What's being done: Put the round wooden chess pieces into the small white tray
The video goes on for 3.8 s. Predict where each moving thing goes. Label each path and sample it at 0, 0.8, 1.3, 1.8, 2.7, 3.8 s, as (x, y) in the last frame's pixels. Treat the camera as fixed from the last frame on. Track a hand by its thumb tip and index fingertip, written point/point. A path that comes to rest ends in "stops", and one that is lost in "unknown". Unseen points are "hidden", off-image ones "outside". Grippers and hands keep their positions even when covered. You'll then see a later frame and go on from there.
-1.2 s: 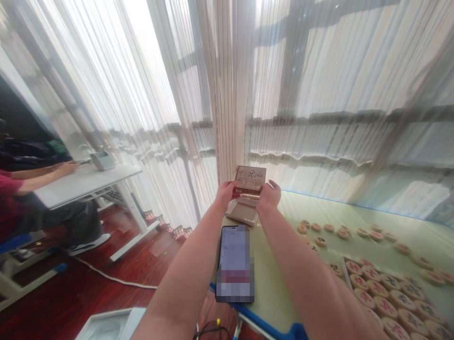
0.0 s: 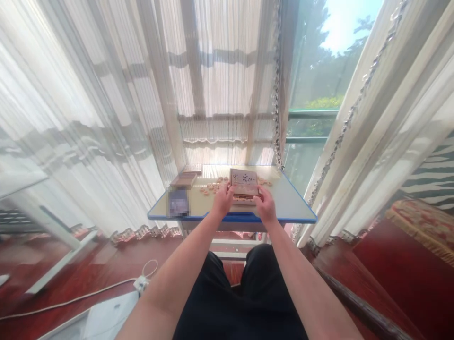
printed chess box lid: (244, 181) (246, 194) (245, 193) (253, 197) (265, 204) (279, 205)
left hand: (234, 188)/(236, 184) (241, 196)/(239, 194) (244, 197)/(238, 197) (252, 208)/(249, 197) (263, 201)/(259, 192) (283, 217)/(276, 198)
right hand: (257, 195)/(256, 185) (251, 201)/(253, 191) (251, 201)/(252, 194) (255, 210)/(263, 199) (282, 209)/(279, 199) (280, 220)/(284, 203)

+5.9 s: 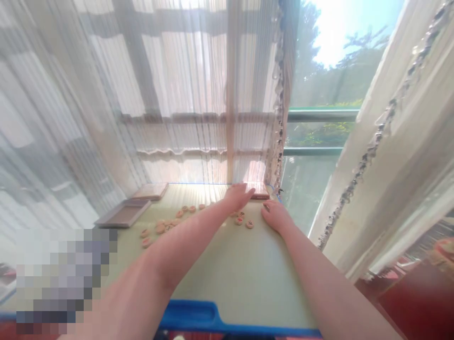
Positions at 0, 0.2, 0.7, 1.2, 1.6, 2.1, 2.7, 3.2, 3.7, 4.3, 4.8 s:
small white tray: (124, 213) (124, 213) (124, 213) (123, 213) (137, 207) (223, 258) (215, 260) stops
left hand: (253, 187)/(247, 188) (213, 185)/(216, 192) (79, 212)/(92, 213) (93, 219)/(109, 219) (101, 219)/(119, 209) (186, 250)/(184, 225) (209, 204)/(206, 207) (212, 207)/(209, 210) (191, 209)/(194, 202) (182, 221)/(185, 215) (187, 211)/(194, 207)
right hand: (263, 208)/(262, 204) (264, 206)/(260, 205) (147, 216)/(151, 210) (131, 219)/(133, 222) (155, 218)/(156, 223) (244, 282)/(237, 279) (234, 207)/(234, 205) (232, 211)/(231, 201) (230, 219)/(226, 209) (231, 219)/(227, 215) (228, 218)/(227, 216)

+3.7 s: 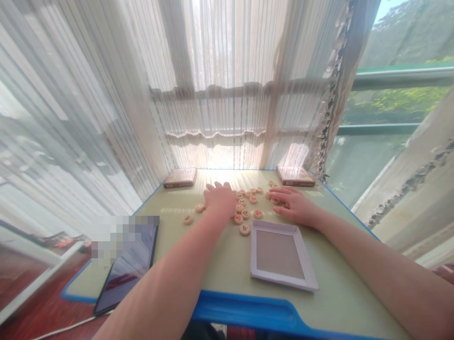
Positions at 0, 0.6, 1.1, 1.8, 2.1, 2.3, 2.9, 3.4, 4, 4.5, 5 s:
small white tray: (280, 254) (280, 254) (280, 254) (280, 254) (280, 254) (280, 254) (273, 250) (272, 258) (276, 260) (288, 255) (288, 255)
round wooden chess piece: hidden hidden (275, 205) (260, 238) (262, 234) (261, 234) (259, 229) (258, 235) (255, 232) (257, 229) (262, 230)
left hand: (228, 197)/(228, 189) (221, 209)/(222, 203) (225, 198)/(230, 195) (237, 202)/(236, 201) (238, 200)/(236, 201) (238, 195)/(236, 199) (222, 197)/(223, 192) (247, 201)/(249, 204) (255, 219)/(250, 221) (253, 220)/(246, 223) (253, 214)/(248, 219)
right hand: (274, 209)/(266, 197) (275, 208)/(269, 204) (273, 207)/(269, 205) (264, 240)/(262, 238) (264, 234)/(261, 235) (264, 234)/(262, 235) (266, 230)/(262, 230) (265, 237)/(263, 237) (263, 234)/(256, 235) (260, 231)/(258, 234) (263, 226)/(259, 226)

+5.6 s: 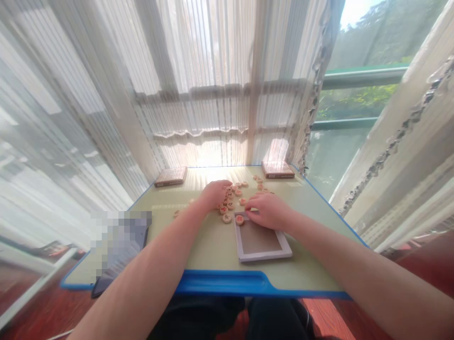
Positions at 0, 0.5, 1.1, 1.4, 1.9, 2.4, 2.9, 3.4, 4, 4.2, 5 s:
round wooden chess piece: hidden hidden hidden hidden hidden (241, 187) (246, 188) (246, 202) (243, 221) (247, 222) (238, 225)
left hand: (221, 189)/(230, 185) (221, 191)/(230, 186) (228, 189)/(231, 186) (230, 190)/(231, 188) (235, 193)/(231, 193) (245, 188)/(244, 186) (254, 191)/(255, 189) (231, 181)/(231, 188) (236, 203)/(238, 201) (239, 204)/(241, 201) (237, 207)/(242, 205)
right hand: (249, 211)/(247, 214) (248, 207)/(246, 209) (250, 207)/(248, 210) (251, 206)/(249, 209) (251, 203)/(249, 206) (253, 192)/(250, 187) (254, 193)/(250, 189) (252, 199)/(254, 194) (248, 212)/(250, 210) (250, 212)/(252, 211) (243, 219)/(241, 219)

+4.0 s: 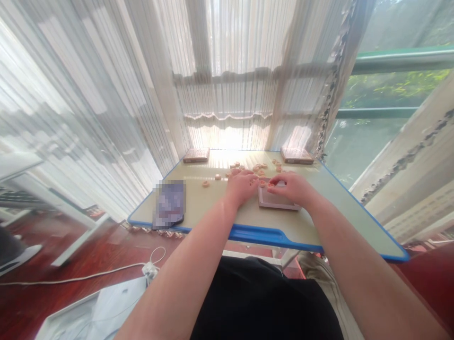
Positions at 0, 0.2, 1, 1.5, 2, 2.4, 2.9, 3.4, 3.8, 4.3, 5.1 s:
round wooden chess piece: (271, 187) (274, 190) (266, 192) (265, 194) (268, 187) stops
left hand: (259, 180)/(260, 180) (261, 181)/(263, 180) (260, 184)/(263, 183) (255, 181)/(260, 182) (242, 170)/(251, 168) (233, 171)/(239, 168) (245, 171)/(240, 174) (257, 166)/(258, 164) (257, 170)/(260, 165) (262, 172)/(262, 171) (263, 172)/(263, 172)
right hand: (270, 188)/(272, 187) (271, 188)/(273, 188) (265, 193)/(263, 194) (264, 195)/(265, 196) (271, 179)/(268, 175) (276, 171)/(273, 173) (271, 182)/(271, 185) (271, 182)/(268, 184) (276, 178)/(271, 177) (268, 190)/(269, 191) (269, 188)/(267, 188)

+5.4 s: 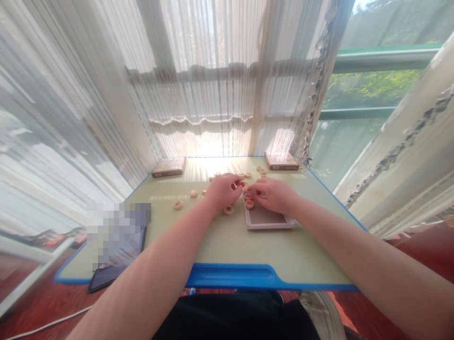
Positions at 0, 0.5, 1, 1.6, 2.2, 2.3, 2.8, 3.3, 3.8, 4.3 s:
round wooden chess piece: (240, 184) (243, 185) (244, 179) (247, 180) (250, 184) (249, 190) (248, 194) stops
left hand: (242, 186)/(243, 186) (241, 186)/(244, 186) (248, 182)/(244, 180) (247, 176)/(246, 184) (242, 173)/(242, 181) (239, 173)/(238, 181) (239, 175)/(239, 182) (241, 175)/(240, 183) (241, 175)/(240, 183) (226, 160)/(228, 169)
right hand: (252, 195)/(248, 193) (250, 196)/(247, 197) (253, 185)/(252, 182) (254, 183)/(251, 179) (249, 190)/(251, 184) (250, 194)/(253, 190) (249, 197)/(248, 192) (249, 196)/(252, 195) (253, 193)/(252, 189) (261, 186)/(259, 187)

